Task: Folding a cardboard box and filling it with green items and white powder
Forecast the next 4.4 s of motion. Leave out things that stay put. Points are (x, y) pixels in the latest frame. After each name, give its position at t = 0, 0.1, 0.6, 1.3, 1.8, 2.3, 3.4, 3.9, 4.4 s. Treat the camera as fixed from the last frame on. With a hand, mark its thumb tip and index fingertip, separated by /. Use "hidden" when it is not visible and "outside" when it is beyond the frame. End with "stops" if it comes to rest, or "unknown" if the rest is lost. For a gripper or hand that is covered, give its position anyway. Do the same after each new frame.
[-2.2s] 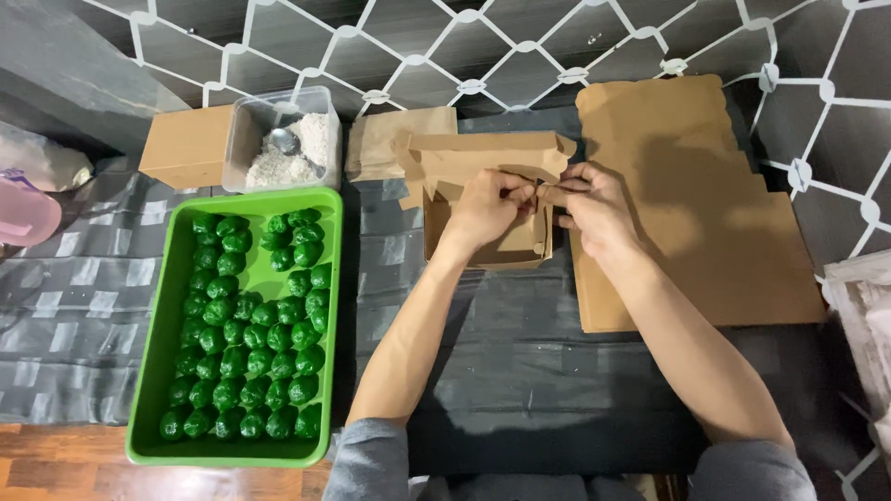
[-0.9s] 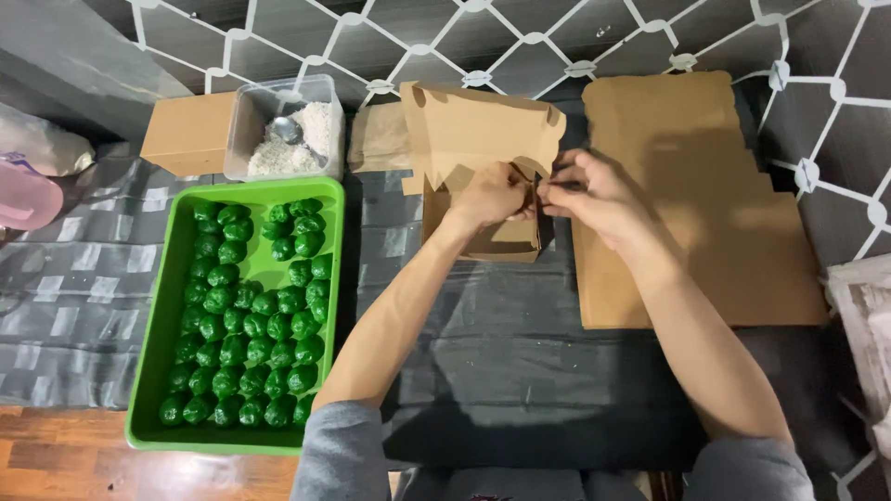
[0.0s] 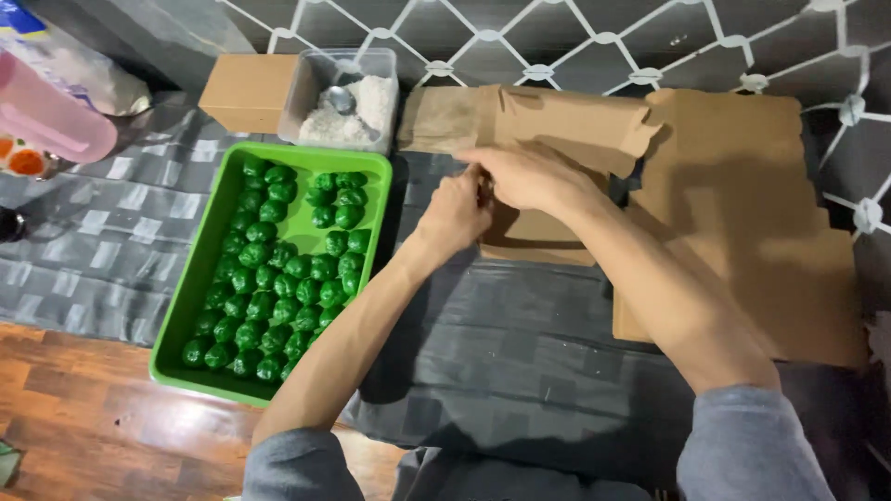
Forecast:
left hand: (489, 200)/(484, 181) (487, 207)/(481, 191) (464, 206)/(462, 191) (468, 194)/(478, 203) (473, 186)/(479, 200) (498, 199)/(489, 195) (497, 201)/(498, 179) (491, 196)/(482, 177) (493, 194)/(488, 184)
right hand: (502, 182)/(456, 167) (495, 182)/(467, 173) (494, 170)/(494, 174) (509, 162)/(500, 171) (524, 169)/(505, 182) (511, 201)/(489, 180) (489, 193)/(509, 196) (495, 186)/(505, 182) (498, 189)/(502, 187)

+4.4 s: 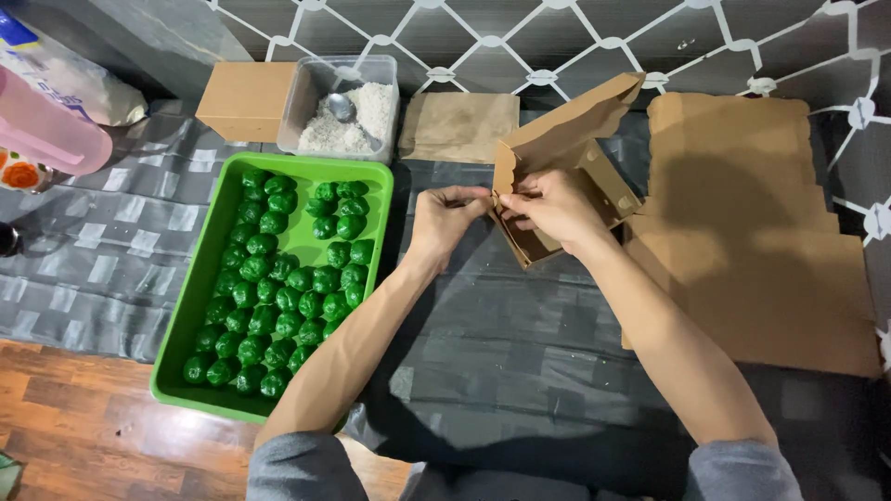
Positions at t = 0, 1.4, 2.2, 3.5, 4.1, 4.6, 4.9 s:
brown cardboard box with hinged lid: (565, 177) (565, 175) (564, 176) (567, 175) (551, 191) (550, 197) (557, 194)
left hand: (496, 203)/(490, 192) (500, 202)/(486, 188) (492, 190)/(484, 187) (498, 190)/(492, 180) (488, 203)/(479, 213) (494, 194)/(488, 176) (508, 161)/(481, 106)
right hand: (502, 198)/(505, 195) (502, 196)/(501, 195) (501, 201)/(506, 193) (501, 193)/(514, 183) (513, 201)/(504, 200) (599, 220)/(590, 224) (543, 179)/(536, 140)

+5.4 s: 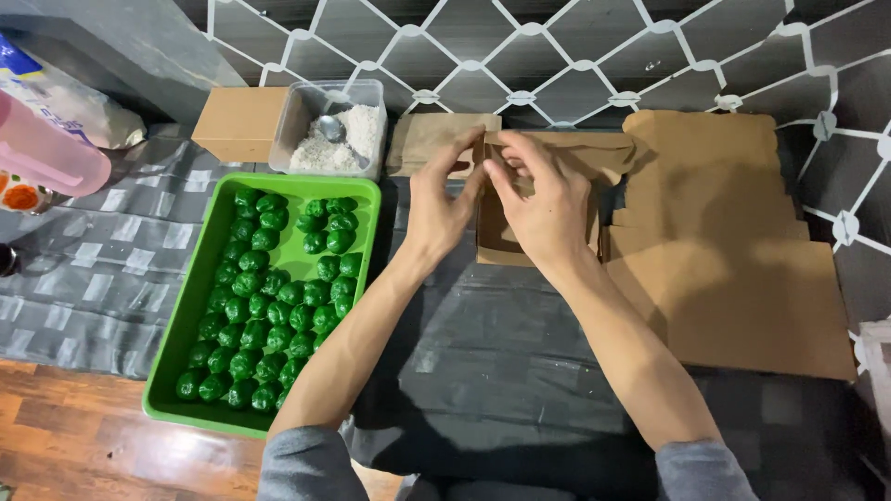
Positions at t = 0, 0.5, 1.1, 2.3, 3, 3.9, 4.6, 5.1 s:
left hand: (487, 162)/(481, 123) (487, 157)/(491, 150) (495, 160)/(499, 155) (501, 162)/(502, 152) (504, 164)/(497, 161) (512, 168)/(513, 154) (496, 151)/(507, 126) (610, 153)/(603, 136)
right hand: (488, 162)/(500, 141) (512, 151)/(508, 134) (512, 150)/(511, 138) (515, 152)/(513, 138) (517, 158)/(523, 136) (526, 159)/(541, 147) (575, 159)/(582, 149) (628, 137)/(640, 112)

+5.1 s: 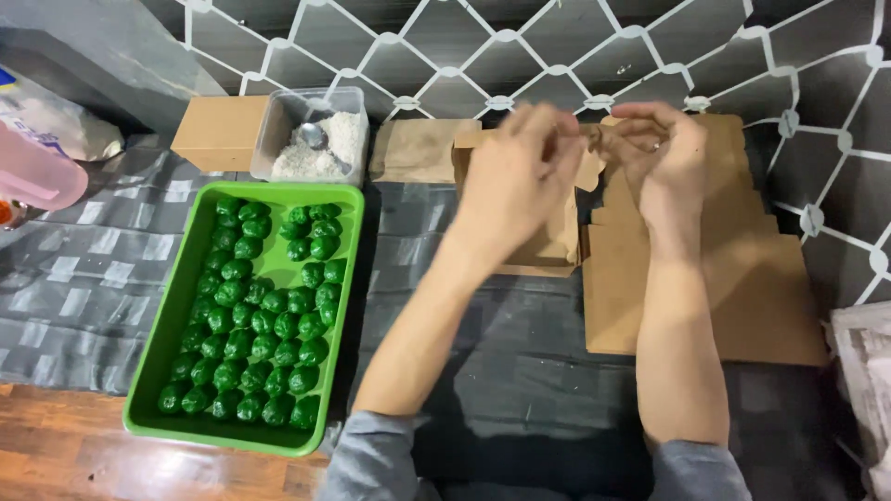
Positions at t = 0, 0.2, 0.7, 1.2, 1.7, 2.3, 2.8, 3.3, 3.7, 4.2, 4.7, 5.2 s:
left hand: (581, 152)/(574, 135) (602, 149)/(579, 137) (568, 144)/(572, 131) (576, 148)/(581, 146) (585, 158)/(581, 155) (584, 155)/(572, 158) (588, 159)/(580, 161) (590, 160)/(589, 164) (582, 155)/(575, 161) (487, 150)/(467, 94) (420, 88)/(426, 75) (409, 161)/(415, 164)
right hand: (600, 137)/(610, 112) (608, 139)/(612, 117) (591, 141)/(600, 125) (585, 145)/(600, 127) (593, 147)/(611, 140) (587, 151)/(602, 144) (589, 162)/(609, 144) (593, 163)/(608, 146) (578, 166)/(574, 129) (604, 131)/(584, 106) (601, 143)/(585, 115) (581, 168)/(598, 98)

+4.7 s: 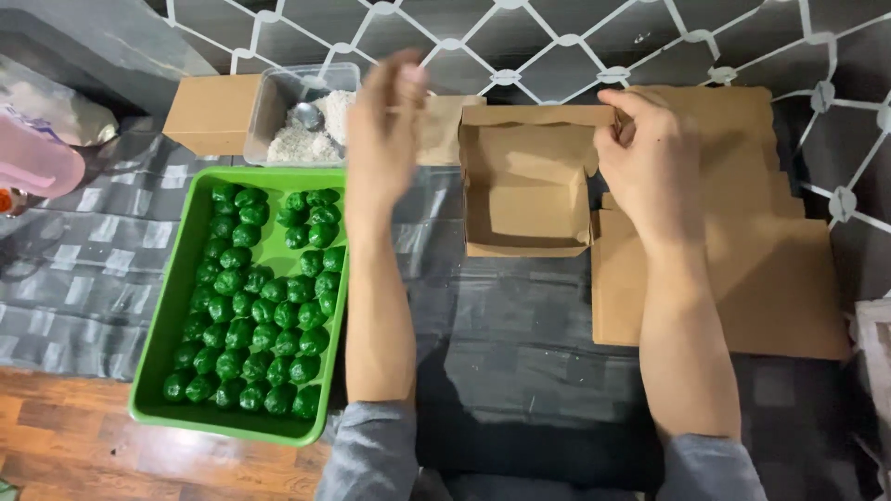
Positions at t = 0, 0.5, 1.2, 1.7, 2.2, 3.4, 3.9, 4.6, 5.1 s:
brown paper liner sheet: (436, 131) (424, 135) (419, 135) (512, 205) (538, 192) (520, 206) (519, 202) (521, 210) (528, 216)
left hand: (414, 72)/(423, 55) (411, 144)/(417, 148) (367, 116)/(371, 126) (508, 167)/(530, 158) (463, 184)/(445, 164) (465, 218)/(457, 203) (462, 218)/(461, 205) (586, 281)/(569, 231) (582, 279)/(521, 222)
right hand: (615, 128)/(598, 97) (592, 158)/(613, 79) (621, 141)/(650, 64) (552, 190)/(561, 94) (591, 178)/(589, 148) (507, 230)/(512, 240) (480, 228)/(505, 248) (571, 211)/(607, 241) (583, 227)/(602, 238)

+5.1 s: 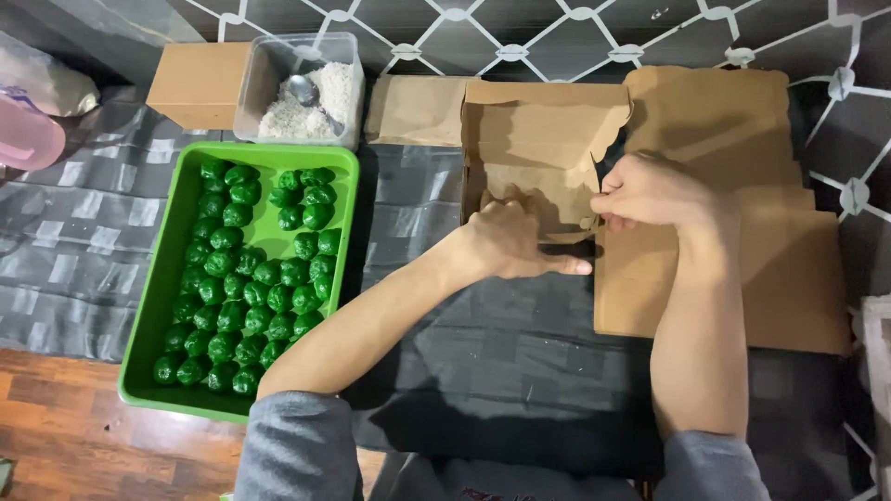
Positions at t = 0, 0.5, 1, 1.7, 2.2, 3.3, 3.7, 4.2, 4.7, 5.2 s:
glossy green ball: (309, 177) (309, 177) (309, 177) (309, 177) (315, 177) (484, 182) (480, 182) stops
left hand: (591, 266)/(527, 205) (614, 250)/(558, 187) (606, 276)/(547, 190) (403, 176)/(402, 177) (325, 189)/(310, 173) (461, 198)/(459, 181) (466, 217)/(465, 195) (467, 215)/(465, 184) (468, 213)/(463, 183) (317, 187)/(329, 157)
right hand: (592, 213)/(611, 224) (583, 207)/(604, 226) (592, 208)/(615, 232) (654, 178)/(658, 198) (652, 184)/(640, 149) (493, 194)/(489, 163) (514, 206)/(511, 213) (496, 198)/(491, 196) (503, 193)/(498, 182) (499, 197)/(501, 198)

